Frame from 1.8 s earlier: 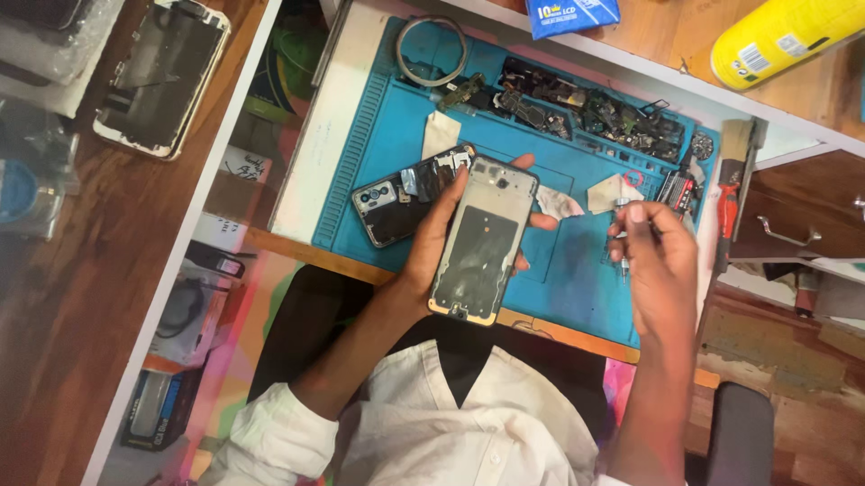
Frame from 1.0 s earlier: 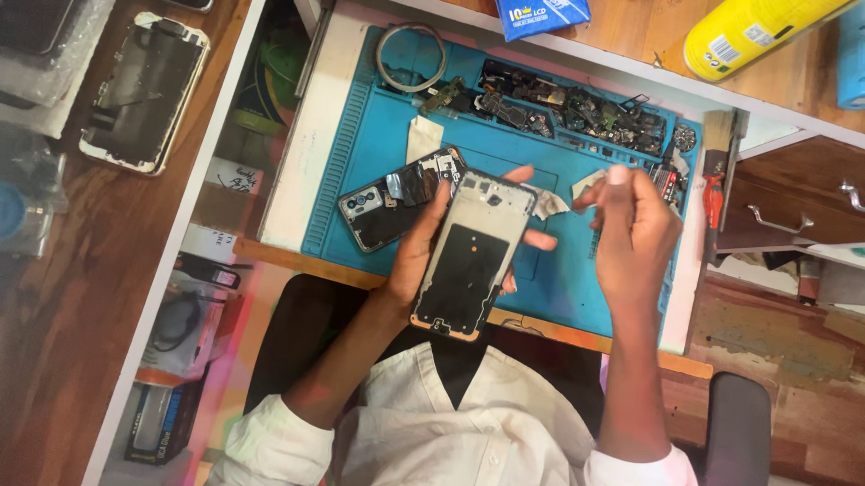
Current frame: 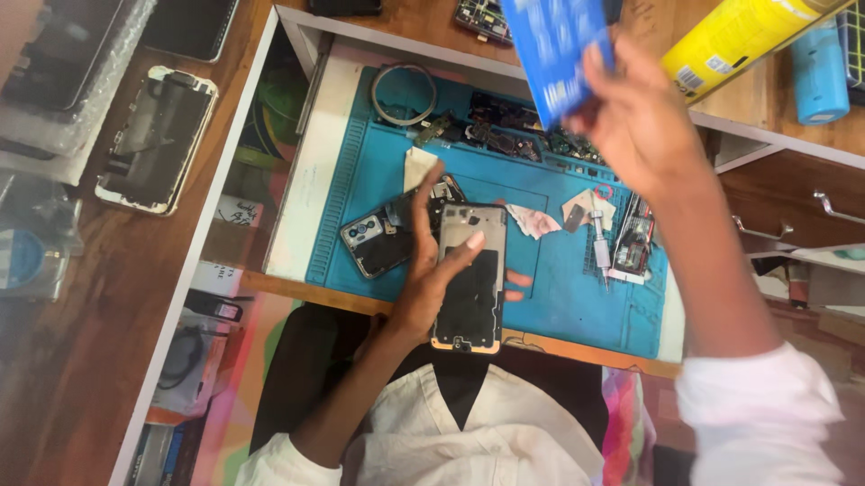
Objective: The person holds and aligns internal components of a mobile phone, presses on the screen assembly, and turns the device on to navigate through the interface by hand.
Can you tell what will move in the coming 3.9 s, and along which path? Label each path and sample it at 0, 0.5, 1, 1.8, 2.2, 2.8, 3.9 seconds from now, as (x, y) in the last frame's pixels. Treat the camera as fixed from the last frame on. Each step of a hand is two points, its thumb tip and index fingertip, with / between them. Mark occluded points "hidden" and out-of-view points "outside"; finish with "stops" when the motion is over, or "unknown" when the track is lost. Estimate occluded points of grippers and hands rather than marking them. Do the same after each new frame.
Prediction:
opened phone body: (470, 277) (514, 229) (550, 244) (558, 241) (544, 187) (547, 282) (585, 334)
blue JRP screen box: (561, 51) (542, 283) (606, 296) (586, 275) (554, 234) (531, 220) (531, 220)
black replacement phone screen: hidden hidden hidden (679, 316) (691, 278) (683, 264) (614, 327)
left hand: (475, 242)/(442, 171) (584, 354)/(569, 252) (583, 330)/(608, 253) (550, 297)/(592, 241) (542, 277)/(577, 182) (623, 232)/(574, 119) (509, 300)/(561, 230)
right hand: (591, 62)/(578, 41) (580, 311)/(552, 266) (653, 330)/(662, 304) (671, 331)/(677, 275) (746, 280)/(736, 254) (706, 284)/(673, 248) (628, 327)/(599, 310)

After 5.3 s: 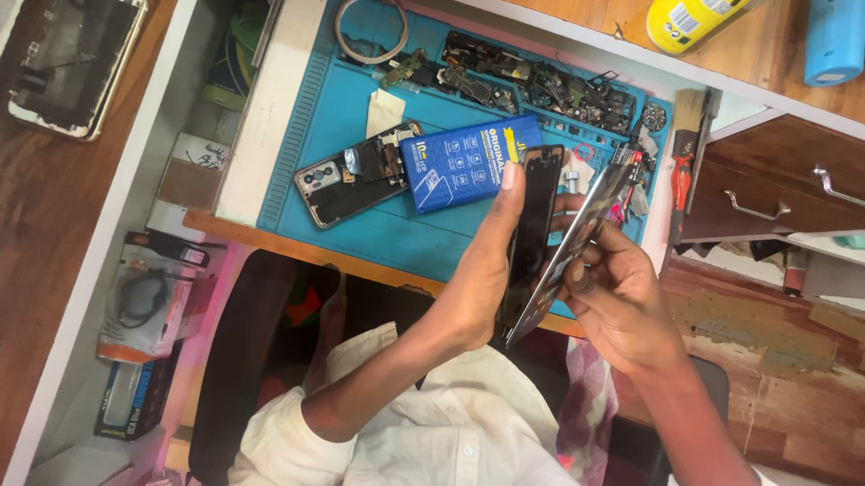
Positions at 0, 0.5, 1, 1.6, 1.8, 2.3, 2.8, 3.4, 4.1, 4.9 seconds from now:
opened phone body: (531, 240) (528, 244) (529, 247) (525, 250) (518, 257) (536, 265) (534, 269) (504, 255) (506, 220) (466, 200)
black replacement phone screen: (570, 250) (564, 255) (565, 255) (558, 263) (555, 268) (540, 266) (537, 269) (505, 255) (502, 220) hidden
left hand: (503, 169)/(585, 206) (499, 175)/(593, 214) (510, 175)/(599, 194) (512, 200)/(584, 195) (504, 205)/(585, 199) (483, 213)/(582, 202) (486, 224)/(579, 201) (445, 181)/(524, 143) (468, 171)/(463, 128) (409, 147)/(511, 165)
right hand: (573, 266)/(561, 216) (569, 269)/(558, 230) (573, 270)/(559, 231) (561, 281)/(555, 238) (556, 289)/(554, 245) (542, 292)/(593, 218) (536, 289)/(588, 220) (502, 367)/(519, 255) (501, 311)/(529, 240) (521, 265)/(493, 244)

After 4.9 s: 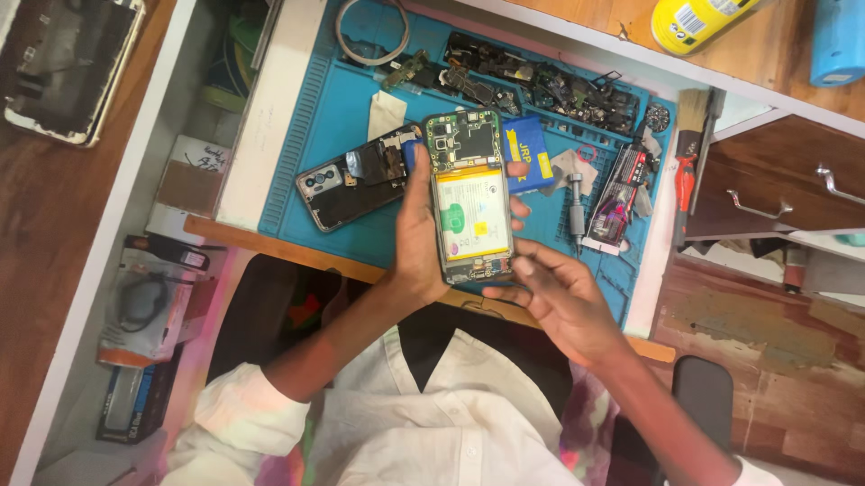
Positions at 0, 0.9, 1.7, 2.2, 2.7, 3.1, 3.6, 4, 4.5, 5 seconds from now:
opened phone body: (469, 198) (449, 201) (446, 202) (437, 199) (435, 205) (428, 203) (426, 224) (427, 225) (429, 211) (442, 211)
left hand: (410, 145)/(515, 163) (392, 164)/(481, 169) (382, 169)/(482, 169) (370, 171)/(471, 167) (362, 187)/(464, 175) (356, 185)/(460, 173) (354, 233)/(405, 155) (351, 233)/(422, 169) (352, 190)/(456, 180) (380, 164)/(478, 181)
right hand: (524, 264)/(495, 241) (494, 261)/(492, 235) (492, 260)/(482, 241) (491, 255)/(476, 232) (490, 254)/(477, 232) (494, 253)/(473, 234) (494, 255)/(484, 225) (499, 261)/(483, 245) (500, 262)/(481, 244) (492, 281)/(483, 244)

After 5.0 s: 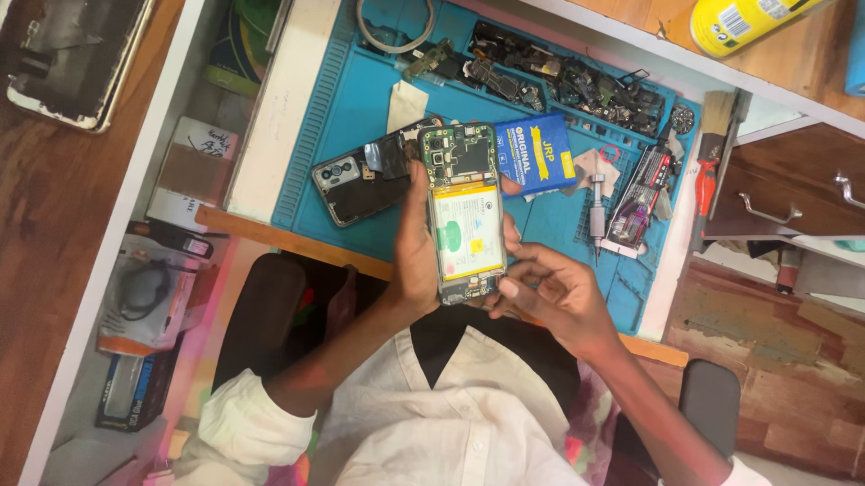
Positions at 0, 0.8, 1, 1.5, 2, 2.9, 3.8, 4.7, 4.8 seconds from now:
opened phone body: (464, 215) (463, 213) (462, 215) (458, 212) (456, 220) (463, 232) (461, 227) (524, 280) (526, 280)
left hand: (405, 165)/(507, 187) (400, 172)/(504, 184) (402, 173)/(505, 188) (399, 172)/(498, 181) (391, 188)/(496, 187) (401, 216)/(466, 157) (401, 195)/(492, 185) (505, 235)/(565, 209) (508, 235)/(567, 210)
right hand: (510, 286)/(500, 247) (504, 283)/(492, 247) (500, 282)/(488, 247) (505, 279)/(487, 252) (508, 279)/(489, 250) (509, 279)/(502, 239) (505, 288)/(496, 254) (562, 266)/(553, 242) (561, 265)/(553, 245)

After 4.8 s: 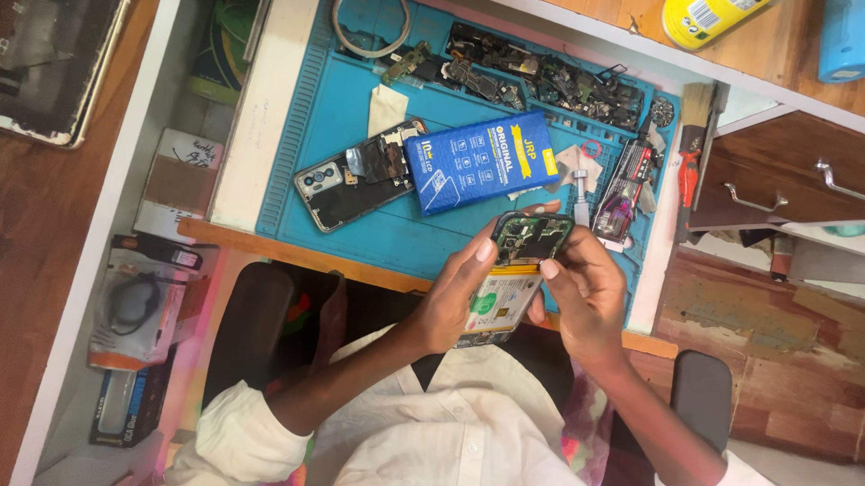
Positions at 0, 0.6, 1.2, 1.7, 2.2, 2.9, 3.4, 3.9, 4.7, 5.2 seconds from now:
opened phone body: (511, 279) (508, 281) (508, 282) (501, 267) stops
left hand: (488, 236)/(548, 208) (483, 234)/(543, 209) (486, 239)/(537, 200) (515, 256)/(490, 164) (540, 340)/(504, 162) (523, 335)/(534, 190) (521, 332)/(537, 195) stops
right hand: (546, 263)/(538, 243) (547, 261)/(534, 237) (540, 262)/(552, 215) (503, 294)/(520, 248) (529, 286)/(531, 240) (529, 302)/(541, 263) (525, 307)/(540, 266) stops

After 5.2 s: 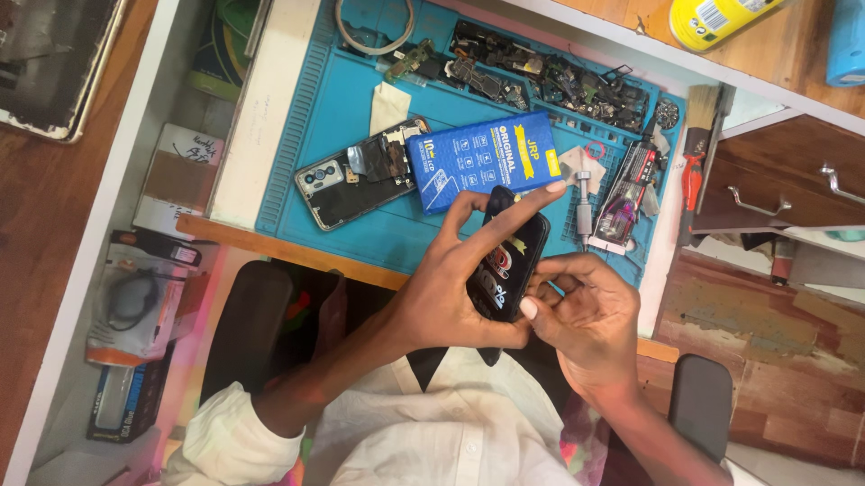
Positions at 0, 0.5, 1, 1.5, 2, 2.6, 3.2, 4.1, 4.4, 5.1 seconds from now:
opened phone body: (506, 269) (505, 269) (505, 268) (506, 267) (506, 268) (505, 266) (515, 254) (524, 269) (524, 272) (513, 248)
black replacement phone screen: (506, 269) (505, 269) (505, 268) (506, 267) (506, 268) (505, 266) (515, 254) (524, 269) (524, 272) (513, 242)
printed protective film: hidden hidden hidden hidden hidden hidden hidden (526, 267) (527, 268) (503, 281)
left hand: (522, 334)/(546, 199) (524, 331)/(547, 203) (524, 331)/(545, 203) (526, 329)/(547, 201) (525, 328)/(546, 200) (523, 323)/(542, 188) (486, 217)/(484, 143) (527, 302)/(544, 213) (526, 302)/(544, 221) (508, 284)/(507, 190)
right hand: (526, 307)/(541, 267) (526, 309)/(540, 268) (525, 308)/(539, 268) (527, 305)/(541, 268) (527, 307)/(540, 267) (530, 294)/(539, 261) (559, 251)/(558, 221) (588, 224)/(595, 200) (577, 226)/(586, 218) (517, 310)/(524, 316)

